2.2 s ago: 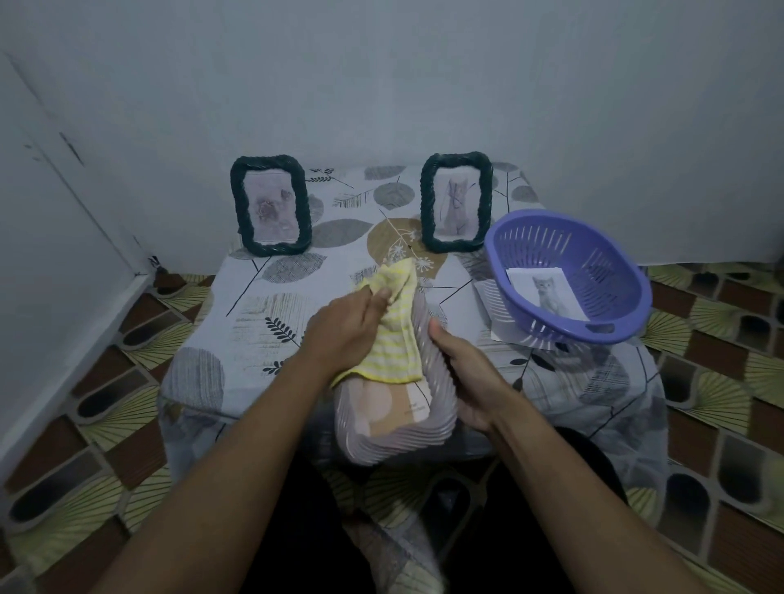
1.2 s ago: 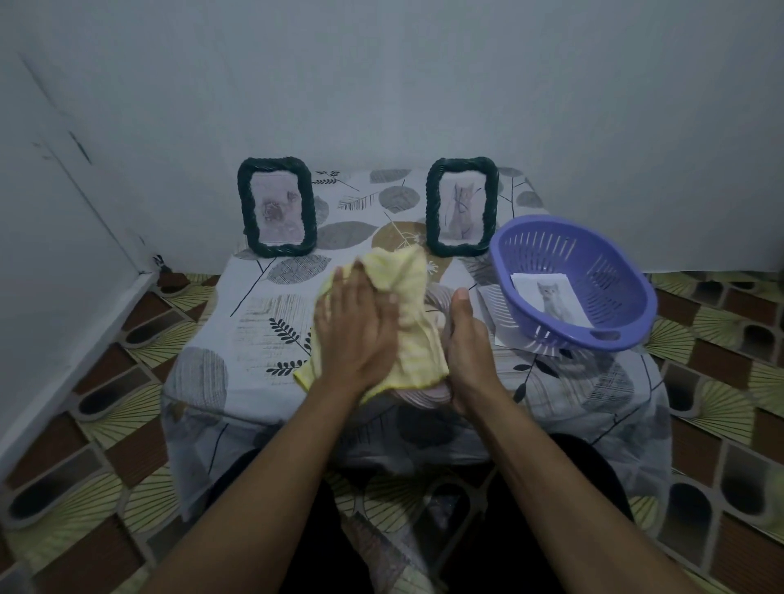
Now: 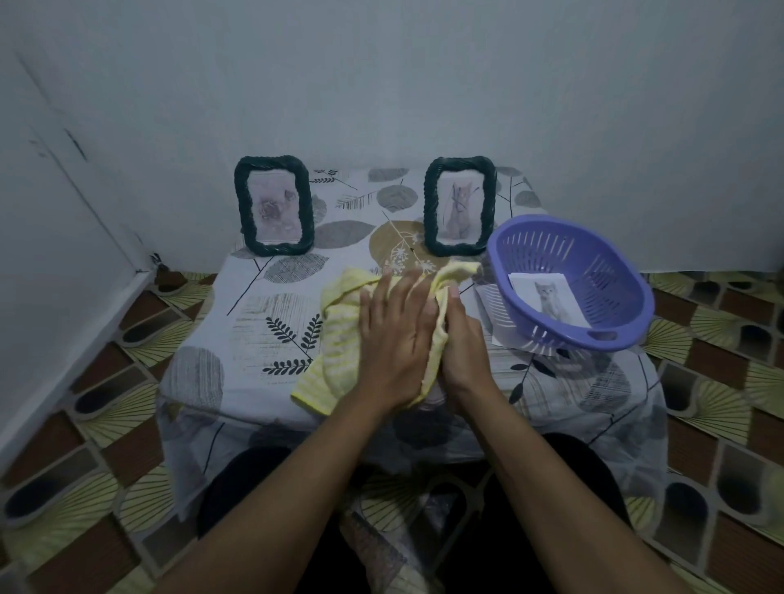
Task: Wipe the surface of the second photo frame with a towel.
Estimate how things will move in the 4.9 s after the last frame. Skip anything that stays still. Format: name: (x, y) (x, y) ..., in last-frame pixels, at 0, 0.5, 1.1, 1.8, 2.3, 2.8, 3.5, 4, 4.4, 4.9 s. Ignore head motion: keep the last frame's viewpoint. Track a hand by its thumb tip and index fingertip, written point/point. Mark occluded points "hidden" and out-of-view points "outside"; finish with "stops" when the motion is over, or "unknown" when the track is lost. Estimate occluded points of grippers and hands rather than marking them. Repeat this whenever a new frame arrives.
yellow striped towel: (371, 334) (374, 327) (374, 323) (368, 333) (358, 335) (385, 352) (384, 360) (394, 327) (379, 332) (414, 356)
pink photo frame with flower print: hidden (411, 332) (427, 329) (418, 335) (404, 342) (415, 338) (430, 331) (417, 340) (407, 348) (442, 325)
left hand: (427, 302)/(427, 269) (423, 323)/(403, 290) (414, 333)/(390, 285) (410, 348)/(391, 284) (379, 293)/(350, 264) (443, 354)/(445, 304) (368, 312)/(363, 320) (436, 341)/(423, 288) (406, 294)/(388, 253) (462, 384)/(461, 330)
right hand: (448, 287)/(411, 319) (475, 277)/(431, 296) (497, 301)/(455, 304) (484, 300)/(445, 307) (471, 304)/(429, 317) (466, 294)/(427, 310) (487, 290)/(434, 286) (448, 272)/(413, 293) (444, 291)/(402, 305) (483, 279)/(436, 297)

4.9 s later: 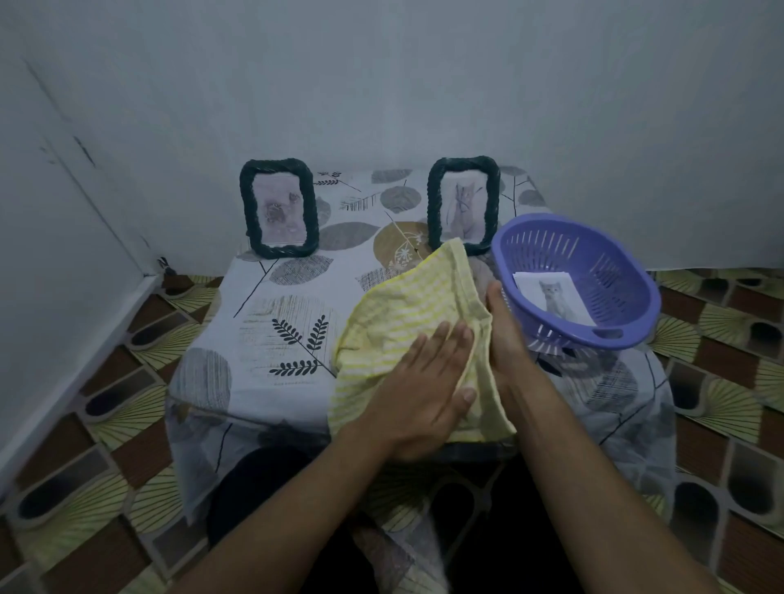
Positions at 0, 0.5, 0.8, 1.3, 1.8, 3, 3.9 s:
yellow striped towel: (419, 355) (383, 326) (416, 343) (387, 329) (409, 358) (376, 351) (408, 353)
pink photo frame with flower print: (447, 325) (405, 355) (405, 355) (405, 355) hidden (413, 360) (440, 320)
left hand: (467, 383)/(466, 329) (393, 266)/(366, 241) (464, 360)/(449, 305) (395, 280)/(375, 243) (445, 371)/(448, 321) (411, 306)/(392, 265) (446, 358)/(447, 308)
right hand: (488, 278)/(440, 297) (429, 292)/(397, 301) (485, 266)/(459, 275) (438, 294)/(403, 306) (471, 291)/(439, 301) (431, 299)/(404, 312) (482, 271)/(442, 284)

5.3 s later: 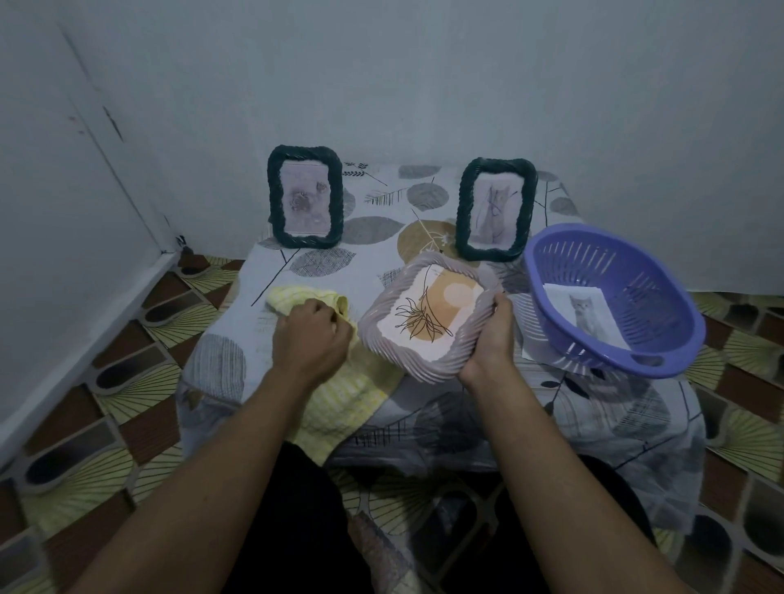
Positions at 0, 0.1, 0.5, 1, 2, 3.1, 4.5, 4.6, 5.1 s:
pink photo frame with flower print: (430, 316) (429, 316) (433, 317) (447, 306) (430, 329) (461, 302) (395, 221) (396, 216) (398, 206)
left hand: (339, 321)/(330, 323) (346, 316)/(332, 297) (398, 315)/(403, 283) (423, 283)/(417, 285) (452, 351)/(409, 284) (429, 290)/(429, 286) (352, 193)/(379, 203) (355, 186)/(382, 197) (358, 182)/(371, 189)
right hand: (489, 292)/(452, 285) (487, 293)/(452, 288) (481, 300)/(448, 298) (519, 291)/(468, 290) (487, 307)/(454, 310) (453, 344)/(413, 318) (429, 224)/(435, 204) (429, 220)/(438, 200) (416, 215)/(434, 192)

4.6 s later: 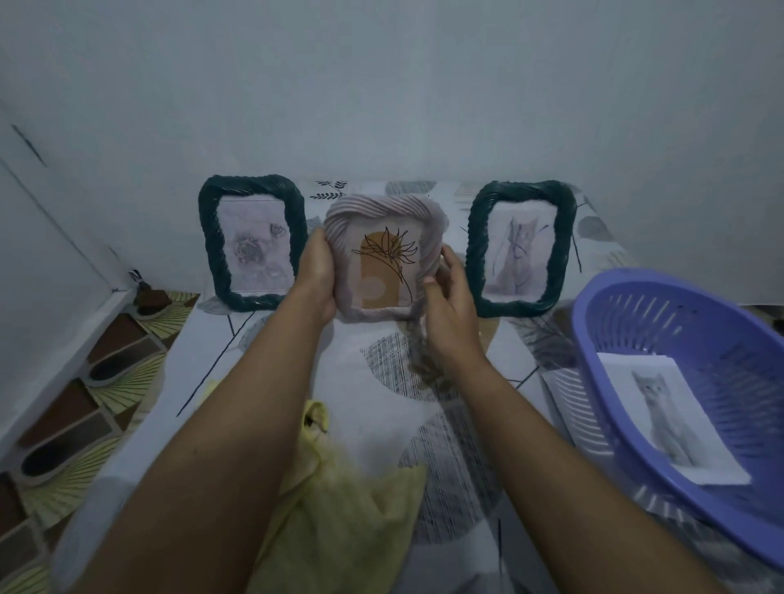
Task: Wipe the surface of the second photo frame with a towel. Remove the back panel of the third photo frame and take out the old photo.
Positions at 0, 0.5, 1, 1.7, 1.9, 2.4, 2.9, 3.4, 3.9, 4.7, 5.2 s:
green photo frame with cat photo: (519, 249) (519, 249) (519, 249) (519, 249) (519, 249) (519, 249) (512, 248) (468, 306) (426, 365) (446, 407) (458, 398)
left hand: (323, 228)/(362, 238) (328, 219)/(347, 226) (317, 215)/(345, 238) (376, 273)/(355, 260) (424, 307)/(427, 296) (485, 287)/(449, 240) (482, 269)/(470, 247) (416, 299)/(428, 287) (401, 378)/(399, 360) (442, 414)/(421, 438) (376, 388)/(376, 445)
right hand: (429, 276)/(439, 244) (410, 267)/(433, 231) (402, 272)/(433, 237) (412, 289)/(426, 259) (453, 293)/(449, 281) (551, 235)/(571, 226) (539, 234)/(548, 230) (514, 308)/(511, 294) (473, 360)/(492, 326) (520, 373)/(505, 383) (551, 369)/(530, 380)

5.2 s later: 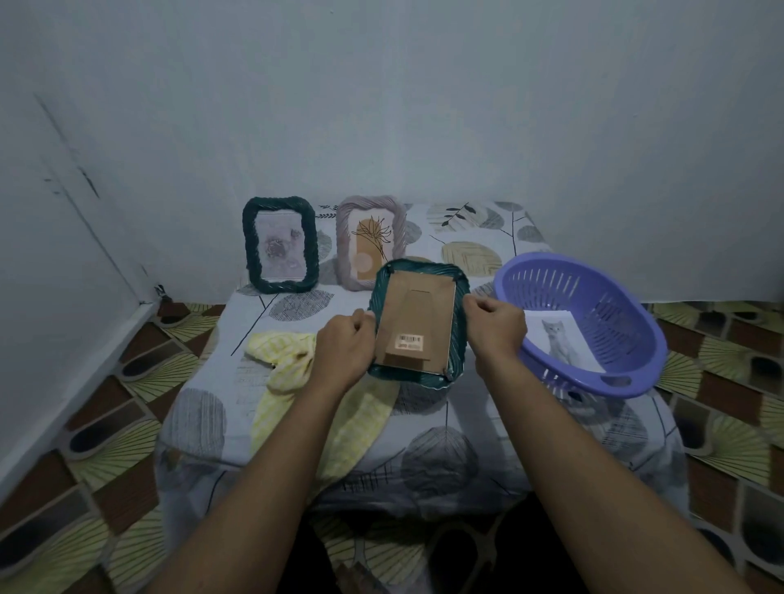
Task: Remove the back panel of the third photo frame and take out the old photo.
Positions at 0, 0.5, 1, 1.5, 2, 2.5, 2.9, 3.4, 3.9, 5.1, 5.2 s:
green photo frame with cat photo: (418, 323) (416, 326) (428, 343) (388, 358) (400, 364) stops
left hand: (366, 307)/(367, 344) (400, 321)/(391, 333) (422, 350)/(404, 359) (379, 364)/(359, 366) (396, 372)/(361, 367) (369, 340)/(361, 324) (371, 325)/(368, 327) (373, 317)/(365, 325) (393, 355)/(353, 329) (400, 368)/(359, 328) (399, 368)/(359, 328)
right hand: (470, 298)/(459, 307) (417, 310)/(435, 304) (426, 344)/(451, 322) (398, 363)/(420, 350) (410, 368)/(442, 329) (413, 366)/(412, 336) (412, 365)/(410, 338) (412, 366)/(409, 340) (411, 364)/(408, 340) (436, 321)/(434, 325) (438, 320)/(436, 324)

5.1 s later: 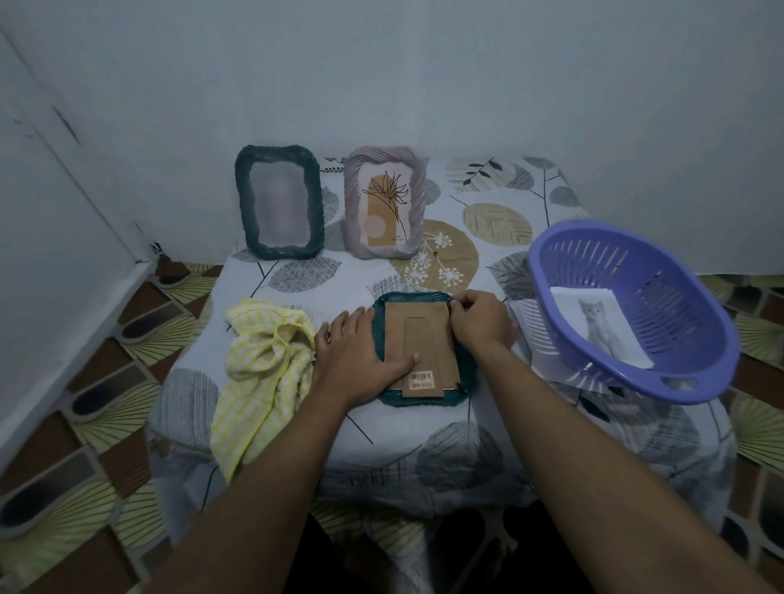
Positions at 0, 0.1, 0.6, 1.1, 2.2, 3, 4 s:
left hand: (416, 353)/(370, 304) (415, 353)/(369, 304) (415, 351)/(370, 307) (371, 351)/(373, 339) (397, 400)/(389, 385) (405, 346)/(363, 312) (407, 350)/(370, 317)
right hand: (458, 298)/(454, 302) (460, 297)/(456, 301) (436, 346)/(435, 318) (435, 350)/(427, 321) (434, 349)/(427, 322) (435, 349)/(427, 322) (456, 375)/(469, 350)

